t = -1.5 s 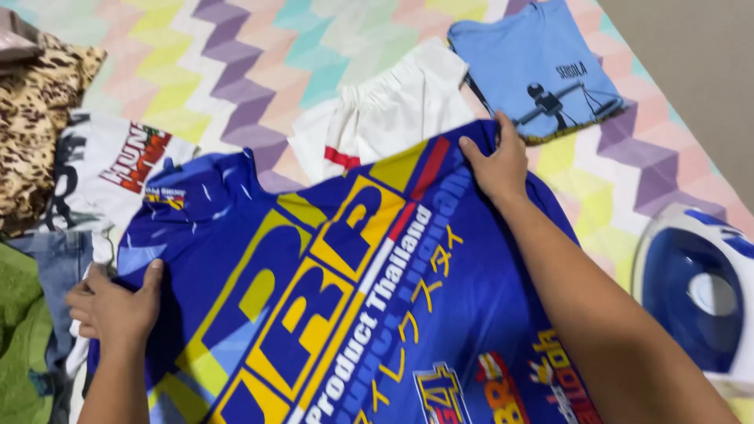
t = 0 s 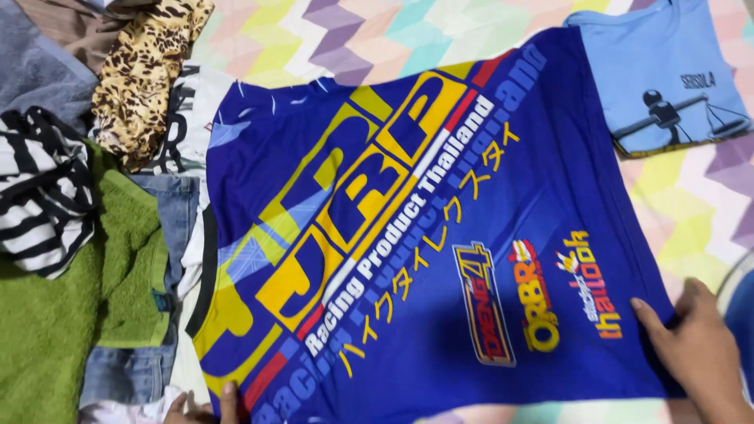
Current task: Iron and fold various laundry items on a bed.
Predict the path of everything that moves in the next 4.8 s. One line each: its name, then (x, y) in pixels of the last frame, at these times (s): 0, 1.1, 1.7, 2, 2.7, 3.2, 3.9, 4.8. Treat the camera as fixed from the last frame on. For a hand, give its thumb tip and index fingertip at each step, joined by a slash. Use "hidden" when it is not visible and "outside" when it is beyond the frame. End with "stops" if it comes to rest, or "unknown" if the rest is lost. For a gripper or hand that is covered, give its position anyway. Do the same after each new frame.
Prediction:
blue JRP racing shirt: (418, 236) (410, 251) (419, 287) (439, 256) (425, 257) (458, 274) (469, 292) (388, 287)
white and blue iron: (742, 318) (742, 318) (742, 318) (742, 318) (742, 318) (742, 318) outside outside
left hand: (222, 387)/(179, 402) outside outside outside outside outside outside outside
right hand: (638, 303)/(692, 298) outside outside outside (626, 411)/(611, 397) (710, 421)/outside outside outside

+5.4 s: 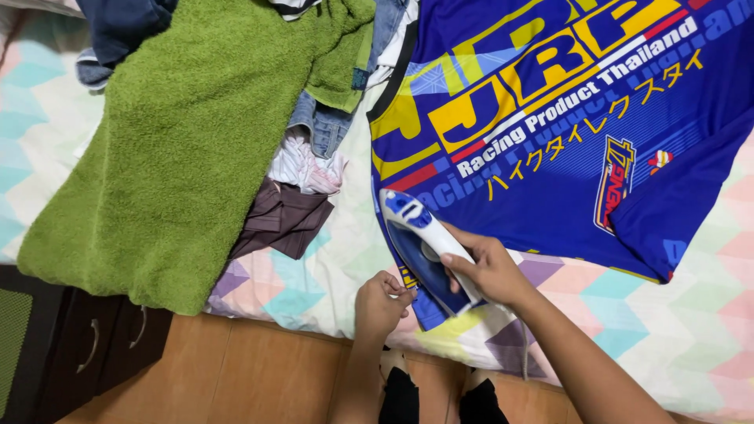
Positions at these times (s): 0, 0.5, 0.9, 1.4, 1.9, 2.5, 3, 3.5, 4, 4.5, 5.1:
blue JRP racing shirt: (554, 112) (565, 116) (560, 116) (560, 116) (560, 116) (539, 124) (540, 110) (518, 127) (546, 130) stops
white and blue iron: (430, 253) (442, 281) (466, 269) (447, 301) (469, 290) (493, 287) (493, 287) (493, 287) (483, 270) (454, 252) (408, 198)
left hand: (414, 293)/(398, 294) (411, 293)/(397, 291) (426, 319)/(406, 311) (407, 316)/(405, 322) (397, 319)/(396, 322) (603, 290)/(598, 251) (706, 305)/(687, 258) (691, 329)/(673, 296) (371, 184)/(344, 184) (369, 181)/(354, 168) (377, 197)/(372, 168)
right hand: (440, 258)/(431, 224) (463, 302)/(451, 263) (480, 284)/(469, 242) (460, 332)/(455, 287) (457, 310)/(462, 271) (628, 231)/(634, 218) outside outside (452, 300)/(480, 270) (466, 259)/(457, 254) (408, 201)/(406, 198)

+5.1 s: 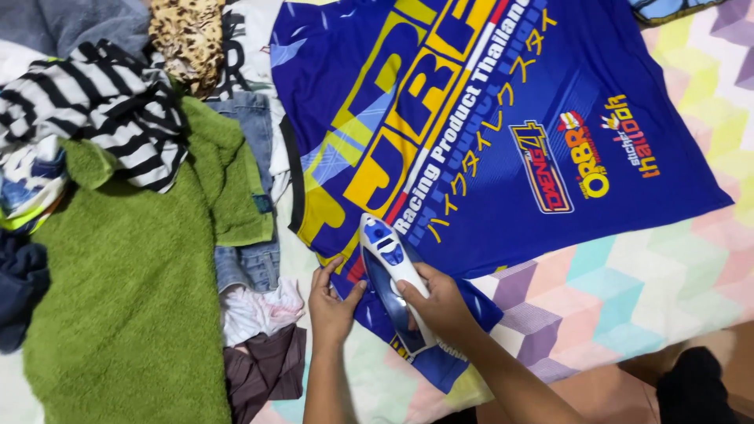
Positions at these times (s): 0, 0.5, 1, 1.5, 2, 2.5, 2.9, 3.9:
white and blue iron: (397, 283) (396, 280) (410, 280) (687, 208) (637, 191) (735, 108) (566, 203) outside
left hand: (366, 285)/(345, 258) (367, 286)/(342, 258) (352, 280)/(336, 261) (350, 280)/(339, 261) (497, 209)/(476, 186) (478, 215)/(435, 201) (460, 215)/(419, 208) (650, 174)/(603, 137)
right hand: (398, 285)/(395, 275) (395, 287)/(391, 277) (412, 275)/(409, 264) (723, 192)/(703, 199) (675, 187)/(659, 177) outside (604, 194)/(587, 183) outside

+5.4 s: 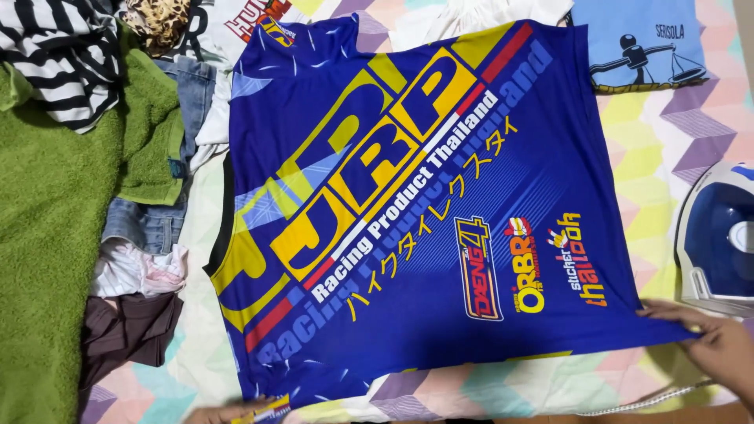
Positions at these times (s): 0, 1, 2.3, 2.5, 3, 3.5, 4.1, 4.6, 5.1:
blue JRP racing shirt: (418, 218) (419, 182) (407, 211) (412, 212) (400, 211) (394, 213) (412, 220) (402, 216) (404, 217)
right hand: (675, 335)/(648, 316) (632, 246)/(632, 233) (304, 257)/(291, 245) (345, 209)/(347, 191) (259, 230)/(254, 216) (313, 303)/(314, 288) (370, 250)/(379, 233) (293, 329)/(297, 320) (291, 357)/(291, 346)

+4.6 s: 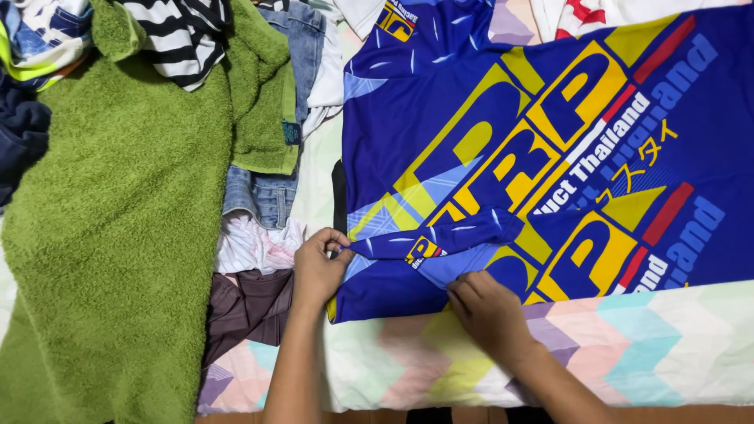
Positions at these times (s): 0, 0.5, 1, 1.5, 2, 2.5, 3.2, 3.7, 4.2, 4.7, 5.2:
blue JRP racing shirt: (542, 177) (542, 178) (549, 190) (549, 190) (549, 190) (570, 174) (565, 192) stops
white and blue iron: outside outside outside outside outside outside (467, 301) (578, 304) (666, 285) outside outside
left hand: (351, 253)/(345, 246) (340, 256)/(340, 249) (391, 265)/(374, 234) (448, 268)/(429, 238) (416, 257)/(397, 228) (373, 239)/(354, 230) (358, 244)/(351, 243) (370, 241)/(363, 225) (464, 271)/(467, 233) (508, 269)/(502, 225) (588, 252)/(579, 212)
right hand: (449, 295)/(454, 287) (456, 324)/(459, 314) (466, 302)/(468, 265) (664, 226)/(686, 183) unknown

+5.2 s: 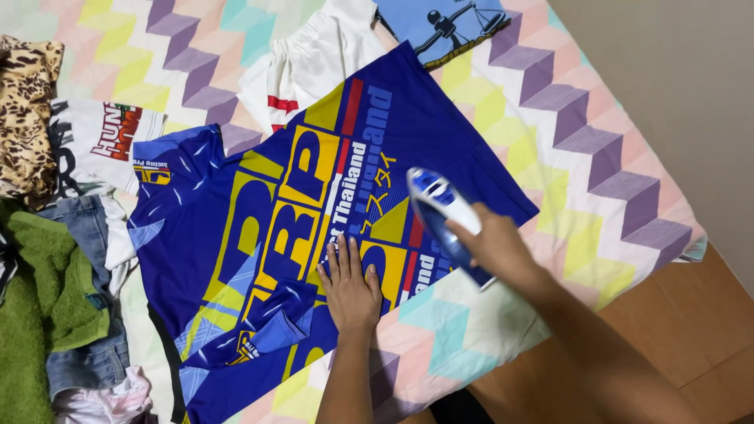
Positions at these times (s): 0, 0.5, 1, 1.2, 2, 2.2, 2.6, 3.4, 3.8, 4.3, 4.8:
blue JRP racing shirt: (330, 236) (330, 236) (330, 236) (330, 236) (330, 236) (328, 227) (324, 225) (350, 248) (364, 264) (345, 248) (344, 255)
white and blue iron: (451, 226) (434, 253) (551, 183) (593, 164) hidden hidden hidden (560, 194) (560, 194) hidden hidden
left hand: (371, 264)/(351, 238) (372, 262)/(350, 236) (372, 264)/(351, 238) (370, 265)/(348, 239) (180, 229)/(172, 218) (152, 236)/(127, 229) (144, 215)/(109, 212) (94, 363)/(90, 349) (198, 400)/(195, 388) (159, 311)/(158, 304) (134, 286)/(132, 296)
right hand: (450, 223)/(466, 216) (434, 259)/(449, 248) (547, 177)/(555, 175) (588, 157)/(593, 165) (375, 102)/(379, 67) (390, 102)/(372, 56) (374, 91)/(362, 76) (540, 114)/(538, 111) (479, 237)/(471, 217) (298, 258)/(296, 242) (298, 257)/(295, 248)

